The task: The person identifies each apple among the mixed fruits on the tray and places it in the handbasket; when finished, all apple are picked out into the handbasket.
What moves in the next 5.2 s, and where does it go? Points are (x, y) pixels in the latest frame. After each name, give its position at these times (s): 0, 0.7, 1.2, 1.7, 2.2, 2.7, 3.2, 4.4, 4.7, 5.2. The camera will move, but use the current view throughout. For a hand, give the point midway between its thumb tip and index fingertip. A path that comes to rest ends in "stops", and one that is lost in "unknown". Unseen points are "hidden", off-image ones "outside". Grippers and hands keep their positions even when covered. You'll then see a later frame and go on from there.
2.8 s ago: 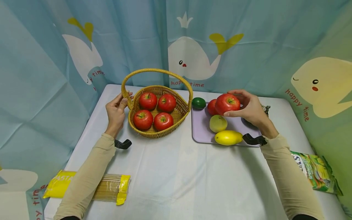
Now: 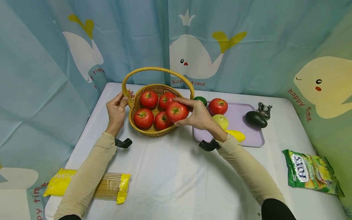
right hand: (180, 111) (177, 107) (178, 106) (180, 110) (177, 108) (176, 107) (182, 108) (232, 95) (233, 96) (229, 100)

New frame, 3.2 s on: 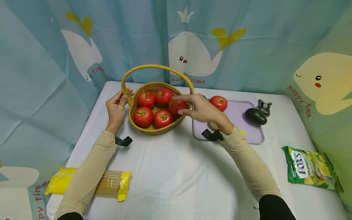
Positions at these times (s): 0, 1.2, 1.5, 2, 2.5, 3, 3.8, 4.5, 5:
red apple: (218, 104) (218, 104) (218, 104) (218, 104) (218, 104) (218, 104) (218, 104) (217, 104) (226, 99)
right hand: (182, 106) (231, 93) (232, 93) (229, 97) (226, 101) (226, 103) (225, 103) (223, 102) (232, 98)

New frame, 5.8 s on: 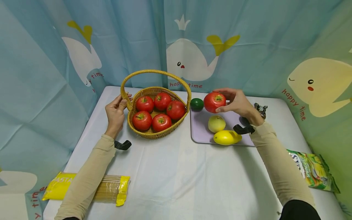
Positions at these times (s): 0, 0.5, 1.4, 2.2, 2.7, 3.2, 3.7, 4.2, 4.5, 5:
red apple: (215, 102) (209, 105) (195, 113) (190, 117) (178, 117) (167, 115) (162, 109) (159, 107) (159, 105) (157, 104)
right hand: (222, 101) (216, 103) (202, 111) (197, 116) (184, 116) (173, 114) (167, 108) (164, 106) (164, 104) (162, 103)

